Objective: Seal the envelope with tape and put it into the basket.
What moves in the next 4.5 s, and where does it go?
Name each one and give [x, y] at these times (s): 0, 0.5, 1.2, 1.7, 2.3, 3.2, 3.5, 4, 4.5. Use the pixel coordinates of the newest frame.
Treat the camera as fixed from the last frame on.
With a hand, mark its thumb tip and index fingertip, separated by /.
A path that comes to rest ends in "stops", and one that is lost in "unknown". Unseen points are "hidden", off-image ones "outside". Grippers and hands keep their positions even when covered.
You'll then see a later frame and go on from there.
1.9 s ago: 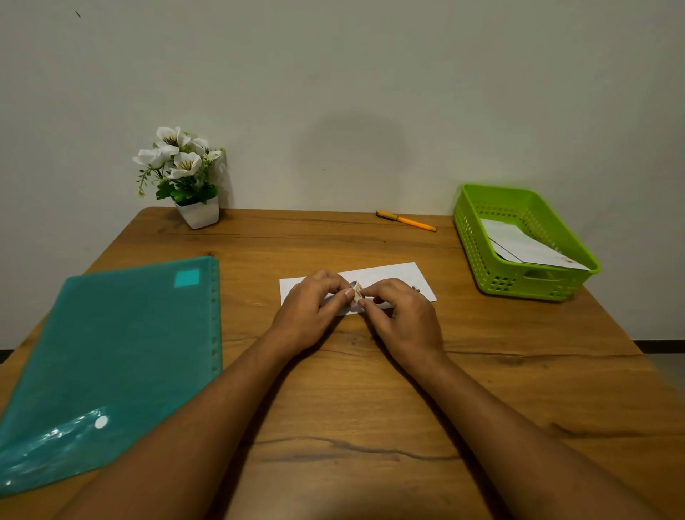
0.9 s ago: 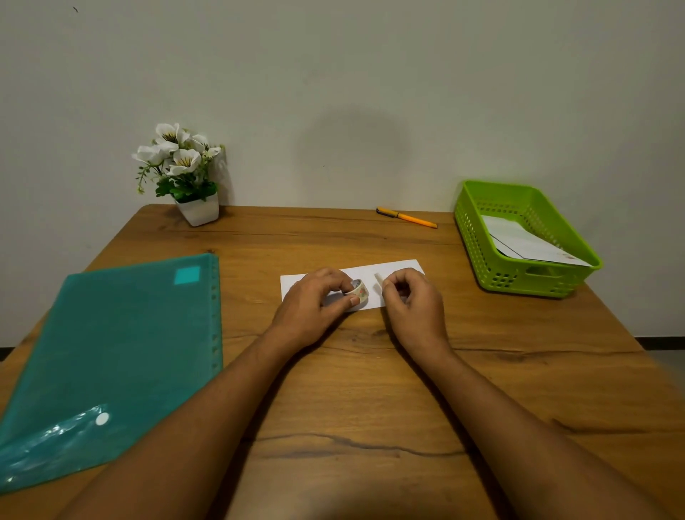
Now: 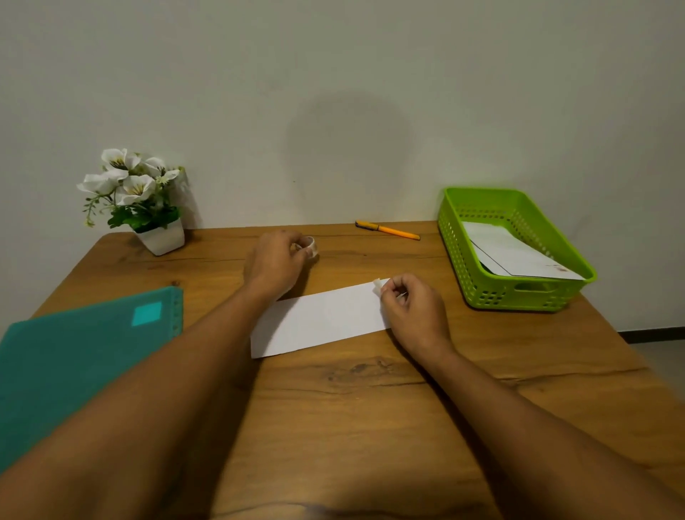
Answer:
small patterned piece of tape: [381, 285] [382, 284] [367, 288] [371, 289] [384, 286] stops
left hand: [311, 244]/[308, 241] [341, 253]/[339, 255] [361, 291]/[367, 301] [358, 288]/[364, 292] [369, 302]/[366, 283] [366, 303]/[367, 283] [367, 304]/[366, 283] [367, 303]/[365, 283] [369, 302]/[361, 273]
right hand: [388, 288]/[385, 294] [388, 288]/[388, 295] [373, 300]/[370, 300] [386, 291]/[385, 296] [391, 282]/[396, 291] [388, 282]/[393, 291] [389, 282]/[394, 292] [384, 287]/[398, 283] [374, 292]/[395, 289]

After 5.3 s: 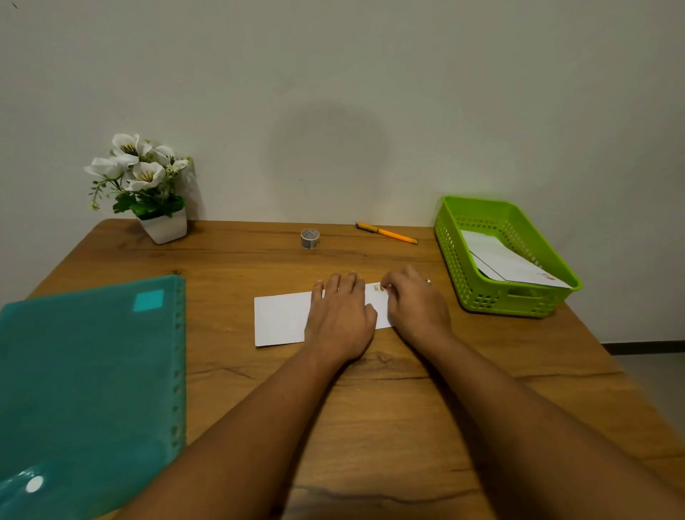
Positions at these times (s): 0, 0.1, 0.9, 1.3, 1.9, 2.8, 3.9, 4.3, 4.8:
white envelope: [333, 311] [333, 311] [333, 311] [333, 311] [333, 311] [328, 333] [361, 278] [492, 240] [525, 267]
small patterned piece of tape: [379, 287] [379, 287] [379, 287] [379, 287] [379, 287] [376, 300] [431, 272] [549, 267] [560, 281]
left hand: [369, 299]/[361, 275] [368, 299]/[359, 273] [370, 301]/[360, 272] [370, 301]/[360, 272] [325, 278]/[320, 252] [286, 353]/[264, 323] [269, 270]/[268, 264] [402, 220]/[384, 204] [504, 308]/[495, 272]
right hand: [394, 287]/[385, 287] [390, 293]/[381, 289] [386, 304]/[380, 287] [384, 304]/[379, 288] [382, 316]/[402, 296] [383, 334]/[400, 306] [447, 298]/[441, 303] [550, 298]/[557, 297] [545, 289]/[545, 292]

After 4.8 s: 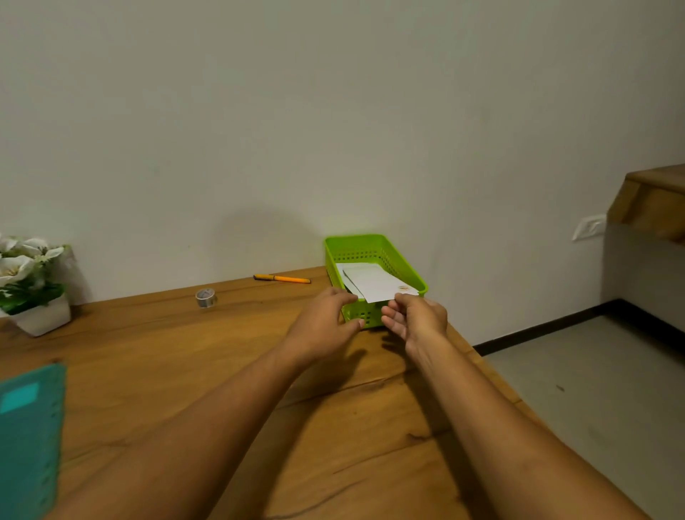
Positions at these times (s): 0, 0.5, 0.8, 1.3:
left hand: [362, 320]/[355, 292] [363, 324]/[354, 290] [364, 326]/[355, 290] [272, 337]/[266, 303]
right hand: [395, 297]/[396, 299] [391, 288]/[389, 298] [392, 287]/[390, 297] [327, 294]/[333, 314]

